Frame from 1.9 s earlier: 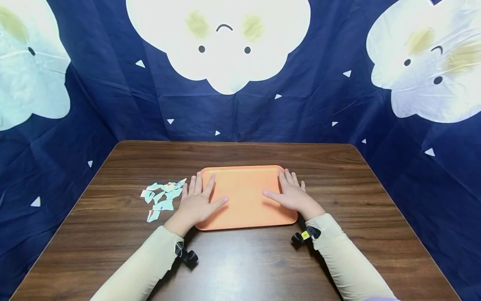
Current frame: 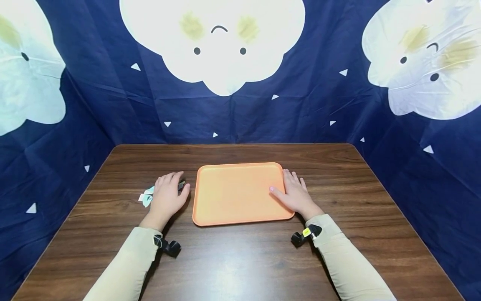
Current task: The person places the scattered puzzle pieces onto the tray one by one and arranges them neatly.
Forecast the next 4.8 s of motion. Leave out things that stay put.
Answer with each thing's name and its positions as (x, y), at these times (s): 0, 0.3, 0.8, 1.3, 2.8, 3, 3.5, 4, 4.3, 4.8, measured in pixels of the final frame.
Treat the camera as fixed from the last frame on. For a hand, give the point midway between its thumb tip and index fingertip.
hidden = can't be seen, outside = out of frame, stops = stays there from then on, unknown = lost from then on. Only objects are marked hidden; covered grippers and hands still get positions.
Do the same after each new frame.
small light blue puzzle piece: (151, 190) (151, 190) (151, 190) (151, 190) (161, 184) (164, 182) (174, 181) (187, 180) (195, 180) (203, 180)
left hand: (177, 179) (165, 180) (153, 183) (142, 188) (151, 184) (154, 183) (165, 181) (181, 180) (190, 181) (198, 180)

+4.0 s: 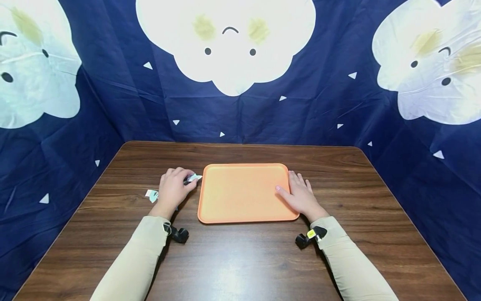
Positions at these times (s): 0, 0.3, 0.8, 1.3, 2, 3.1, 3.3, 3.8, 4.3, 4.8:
small light blue puzzle piece: (194, 177) (201, 178) (210, 178) (213, 177) (214, 175) stops
left hand: (187, 178) (196, 178) (204, 179) (208, 177) (209, 176) (207, 172) (197, 171) (167, 177) (153, 186) (148, 194)

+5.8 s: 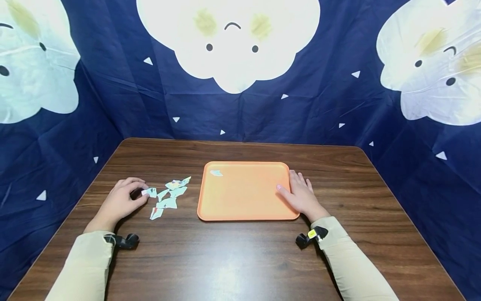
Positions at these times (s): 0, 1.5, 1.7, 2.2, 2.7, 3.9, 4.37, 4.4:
light blue puzzle piece with dark mark: (150, 192) (174, 178) (182, 176) (200, 173) (212, 171) (228, 174) stops
left hand: (139, 193) (161, 180) (170, 177) (190, 175) (201, 173) (219, 175) stops

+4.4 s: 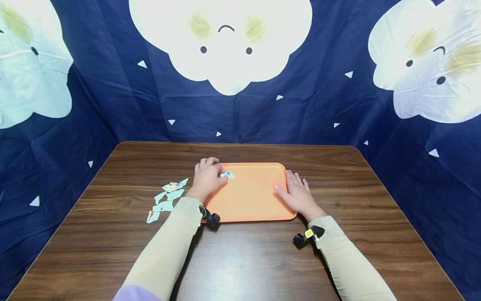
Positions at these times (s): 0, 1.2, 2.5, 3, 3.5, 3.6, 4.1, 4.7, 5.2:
left hand: (218, 176) (221, 177) (171, 170) (156, 179) (157, 189) (158, 191) (164, 193) (168, 191) (169, 196)

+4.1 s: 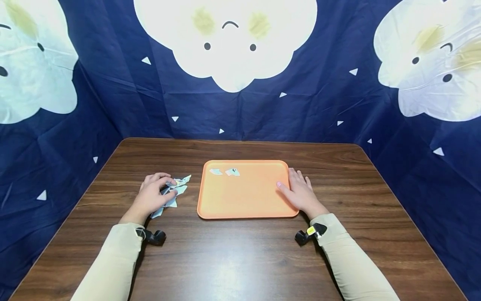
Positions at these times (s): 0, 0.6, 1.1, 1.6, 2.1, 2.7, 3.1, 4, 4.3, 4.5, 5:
plain light blue puzzle piece: (180, 190) (179, 190) (179, 191) (183, 185) (191, 180) (204, 172) (213, 170) (231, 168) (235, 168) (238, 167) (245, 169)
left hand: (168, 189) (172, 187) (172, 192) (176, 186) (185, 181) (199, 173) (208, 171) (226, 166) (230, 167) (232, 168) (241, 169)

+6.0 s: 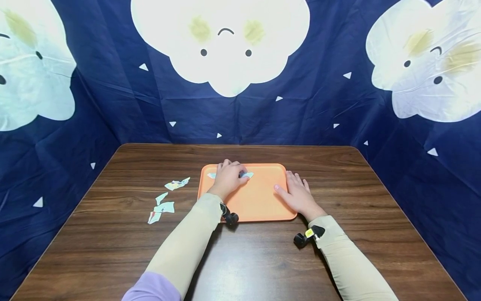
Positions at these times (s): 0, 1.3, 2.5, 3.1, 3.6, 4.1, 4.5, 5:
left hand: (242, 176) (212, 168) (168, 180) (159, 186) (155, 196) (156, 197) (153, 199) (147, 215)

